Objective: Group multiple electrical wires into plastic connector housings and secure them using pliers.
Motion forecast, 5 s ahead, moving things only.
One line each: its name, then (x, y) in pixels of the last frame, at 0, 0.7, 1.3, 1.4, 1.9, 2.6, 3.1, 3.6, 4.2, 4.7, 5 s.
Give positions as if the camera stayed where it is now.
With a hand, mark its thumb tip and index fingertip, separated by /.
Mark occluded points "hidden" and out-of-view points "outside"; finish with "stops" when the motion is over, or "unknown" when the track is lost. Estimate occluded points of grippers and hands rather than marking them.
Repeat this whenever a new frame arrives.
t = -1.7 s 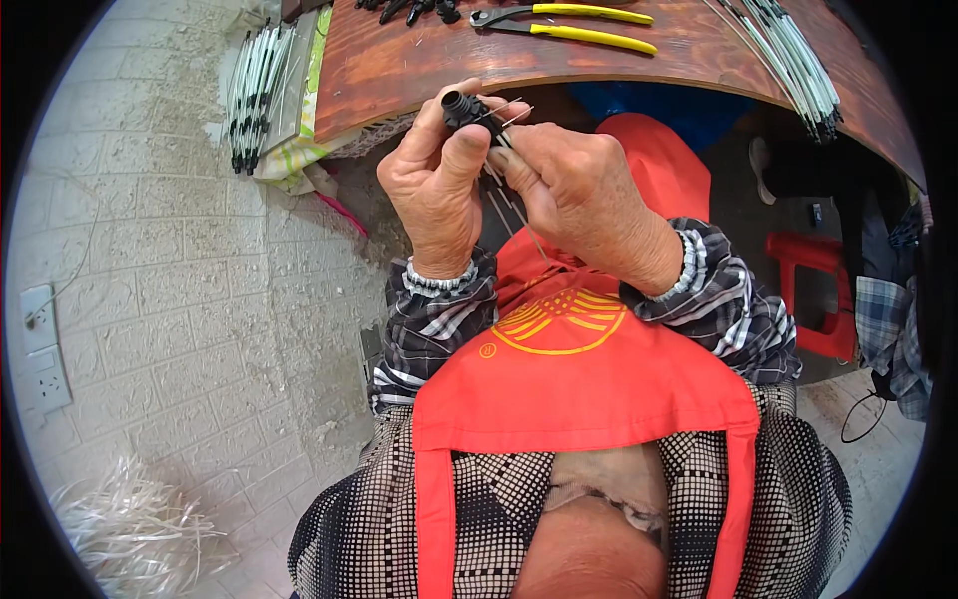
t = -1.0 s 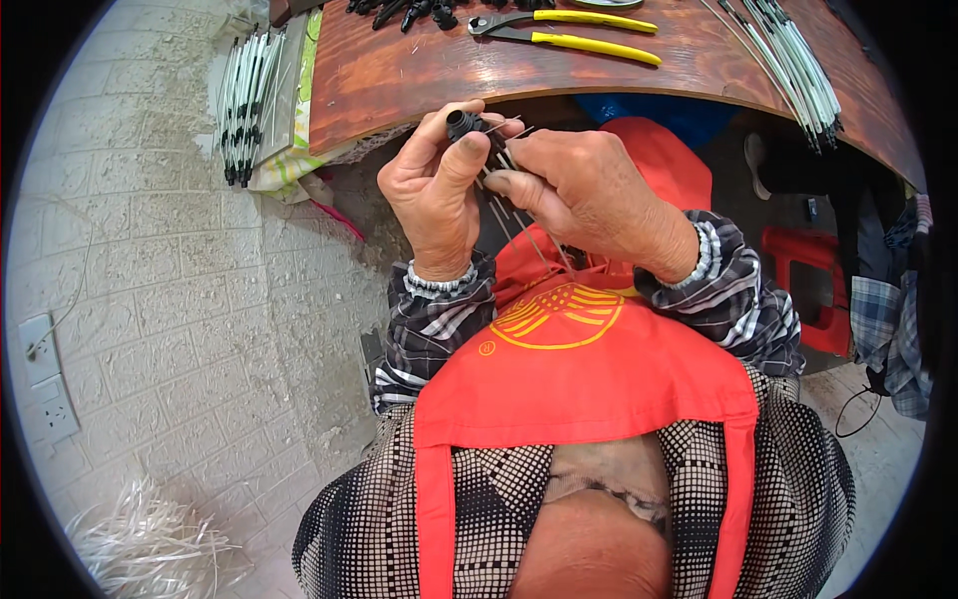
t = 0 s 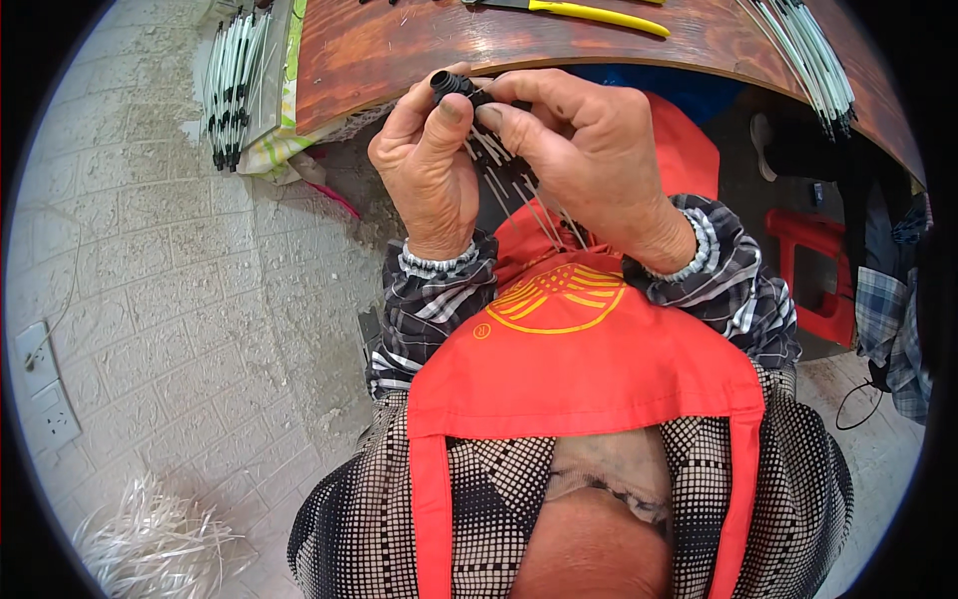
left hand: (445, 100)/(453, 67) (450, 98)/(463, 69) (452, 101)/(469, 72) (455, 99)/(467, 71) (447, 103)/(464, 72) (452, 101)/(467, 72) (469, 110)/(485, 75) (450, 97)/(467, 73) (450, 86)/(462, 68) (466, 85)/(472, 65) (465, 86)/(471, 66)
right hand: (496, 114)/(492, 89) (489, 123)/(490, 95) (497, 135)/(506, 111) (498, 134)/(510, 110) (500, 135)/(512, 112) (516, 134)/(522, 123) (515, 132)/(521, 121) (513, 147)/(512, 121) (526, 129)/(527, 110) (525, 124)/(524, 100) (525, 121)/(527, 98)

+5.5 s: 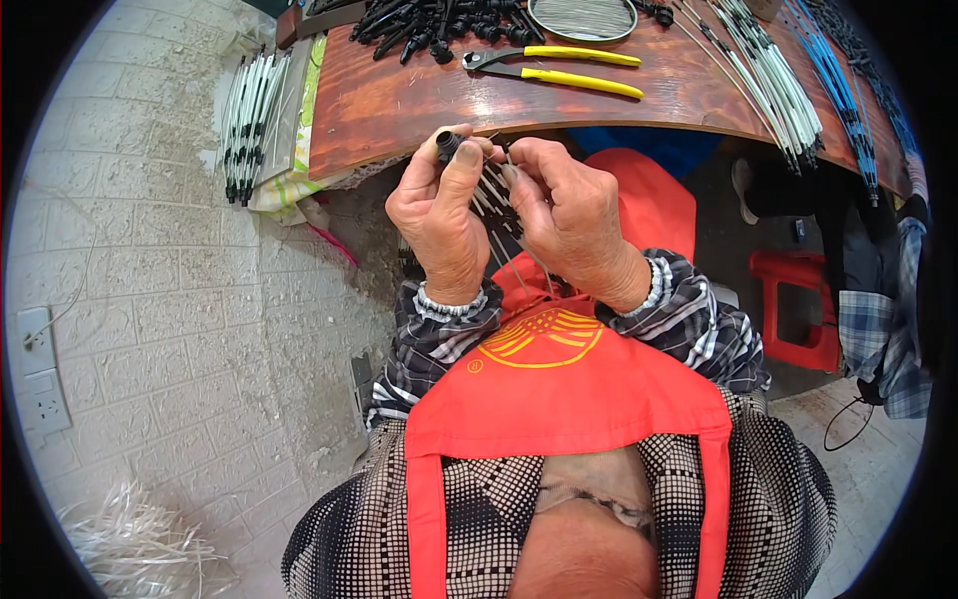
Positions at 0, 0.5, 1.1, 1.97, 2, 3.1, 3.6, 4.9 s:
bundle of white ribs with black plastic hub: (491, 196) (491, 197) (481, 197) (480, 200) (479, 200) (488, 220) (496, 239) (494, 252)
left hand: (467, 145)/(469, 127) (468, 142)/(465, 125) (450, 146)/(461, 130) (435, 155)/(461, 138) (435, 154)/(461, 138) (442, 188)/(490, 167) (420, 214)/(496, 191) (440, 237)/(475, 200)
right hand: (514, 177)/(515, 156) (512, 178)/(515, 155) (505, 193)/(502, 169) (504, 197)/(508, 188) (504, 197)/(506, 186) (502, 211)/(509, 208) (511, 228)/(514, 232) (505, 210)/(510, 198)

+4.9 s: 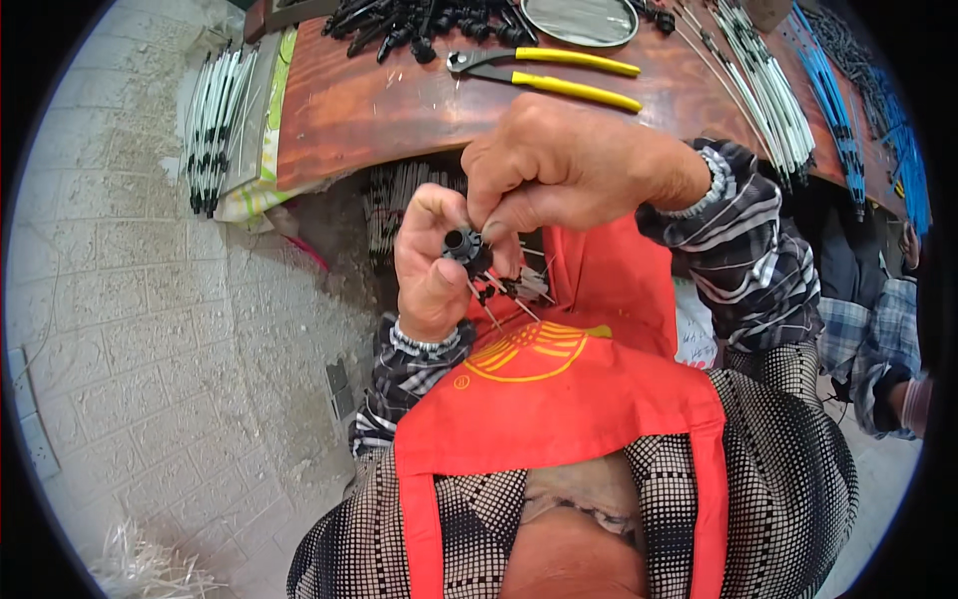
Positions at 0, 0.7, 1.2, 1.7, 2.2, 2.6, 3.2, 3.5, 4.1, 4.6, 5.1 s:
bundle of white ribs with black plastic hub: (493, 276) (467, 266) (486, 270) (490, 263) (490, 268) (492, 266) (489, 277) (505, 293) (501, 274) (497, 276) (491, 254)
yellow-handled pliers: (534, 67) (577, 85) (583, 201) (581, 187) (579, 182) (583, 183) (583, 182) (607, 226) (599, 198) (597, 199) (591, 219)
left hand: (438, 265)/(467, 217) (407, 248)/(426, 186) (430, 244)/(459, 161) (446, 246)/(463, 168) (440, 249)/(468, 171) (448, 250)/(471, 172) (455, 265)/(474, 178) (488, 290)/(492, 198) (555, 276)/(518, 195) (551, 295)/(513, 195) (539, 257)/(526, 203)
right hand: (503, 230)/(508, 217) (572, 97)/(566, 95) (610, 202)/(584, 168) (617, 179)/(563, 132) (613, 179)/(563, 142) (610, 172)/(563, 140) (616, 192)/(605, 160) (651, 292)/(639, 249) (637, 182)/(616, 138) (653, 203)/(596, 164) (642, 260)/(600, 204)

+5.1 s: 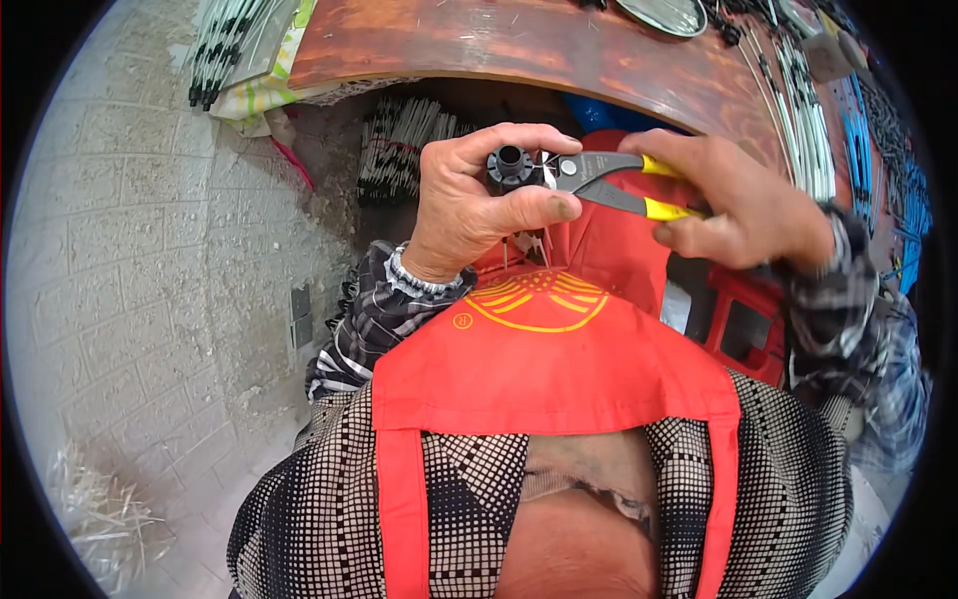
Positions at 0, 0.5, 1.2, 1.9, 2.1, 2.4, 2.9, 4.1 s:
bundle of white ribs with black plastic hub: (521, 192) (527, 207) (542, 210) (538, 208) (533, 201) (537, 208) (532, 204) (542, 221)
yellow-handled pliers: (636, 184) (650, 220) (665, 216) (659, 214) (653, 187) (654, 168) (642, 145) (658, 176)
left hand: (574, 207)/(570, 150) (573, 229)/(572, 149) (588, 256)/(590, 161) (586, 251)/(591, 153) (583, 218)/(569, 136) (450, 122)/(558, 114) (446, 101)/(560, 104) (487, 110)/(561, 119)
right hand: (671, 242)/(641, 175) (690, 301)/(657, 256) (719, 304)/(685, 247) (698, 302)/(679, 245) (686, 221)/(674, 143) (689, 159)/(687, 120) (678, 140)/(676, 117) (699, 208)/(704, 186)

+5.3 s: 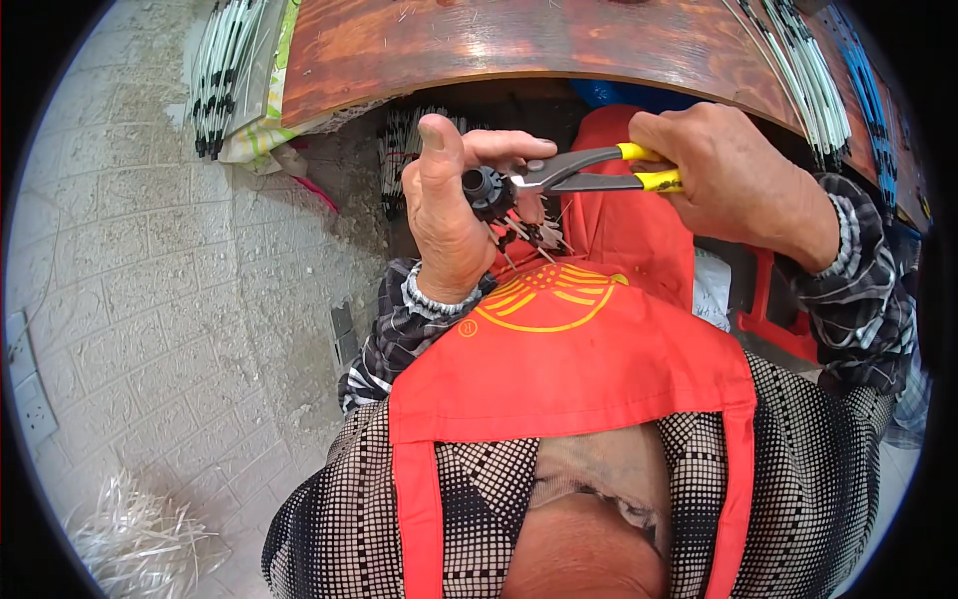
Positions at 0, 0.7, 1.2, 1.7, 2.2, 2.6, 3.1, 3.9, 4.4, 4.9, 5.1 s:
bundle of white ribs with black plastic hub: (510, 220) (524, 227) (515, 213) (426, 209) (418, 193) (442, 159) (440, 177) (433, 168) (450, 159) (414, 187) (412, 179)
yellow-handled pliers: (624, 166) (635, 139) (619, 129) (545, 29) (532, 21) (532, 21) (532, 21) (532, 21) (532, 21) (527, 12) (535, 35)
left hand: (400, 118)/(542, 143) (402, 121)/(561, 137) (386, 114)/(539, 105) (281, 152)/(386, 72) (281, 119)/(394, 47) (477, 171)/(430, 51) (480, 166)/(451, 129) (487, 156)/(455, 121) (507, 150)/(479, 115) (442, 160)/(409, 136) (445, 157)/(417, 126)
right hand: (669, 168)/(652, 142) (694, 166)/(688, 140) (677, 174)/(692, 162) (551, 53)/(590, 23) (483, 215)/(472, 124) (455, 219)/(459, 155) (488, 164)/(493, 124) (442, 141)/(452, 143) (473, 130)/(488, 112) (535, 49)/(529, 7) (567, 62)/(548, 22)

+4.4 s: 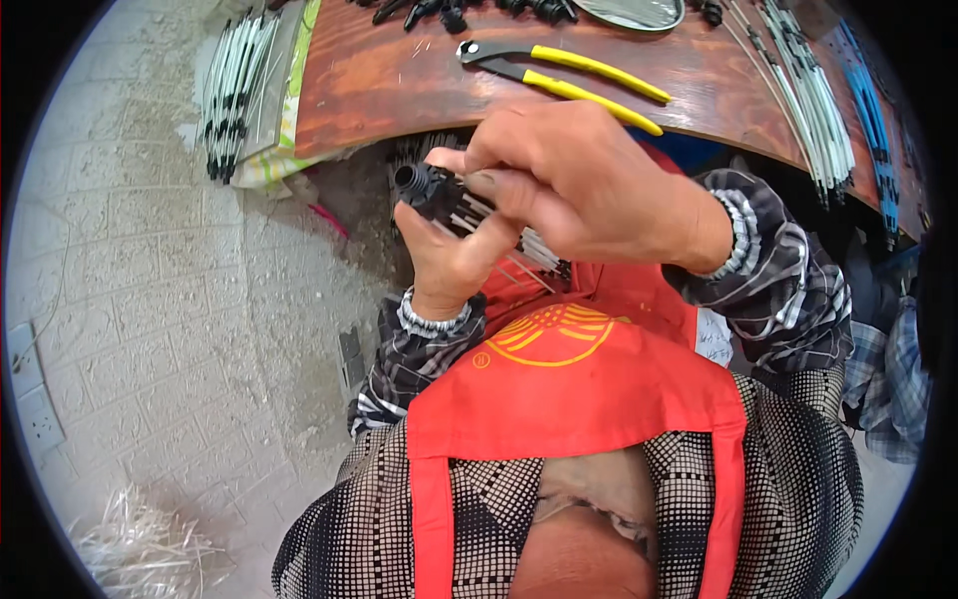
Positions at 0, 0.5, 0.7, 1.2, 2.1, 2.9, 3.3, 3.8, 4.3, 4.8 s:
bundle of white ribs with black plastic hub: (473, 217) (436, 235) (433, 228) (457, 221) (474, 219) (504, 267) (504, 266) (519, 280) (514, 266) (516, 284)
yellow-handled pliers: (548, 69) (539, 61) (545, 81) (557, 172) (580, 166) (617, 213) (625, 217) (636, 254) (623, 232) (637, 262)
left hand: (523, 208)/(498, 173) (461, 211)/(431, 188) (464, 209)/(438, 178) (495, 204)/(466, 141) (513, 225)/(495, 150) (559, 286)/(519, 182) (557, 317)/(539, 190) (586, 324)/(538, 167) (575, 295)/(558, 210) (576, 324)/(566, 231)
right hand: (496, 194)/(510, 177) (545, 97)/(541, 55) (574, 108)/(557, 67) (582, 180)/(529, 140) (590, 164)/(555, 113) (642, 256)/(638, 200) (636, 276)/(645, 226) (618, 311)/(648, 271) (628, 288)/(637, 233) (640, 318)/(645, 269)

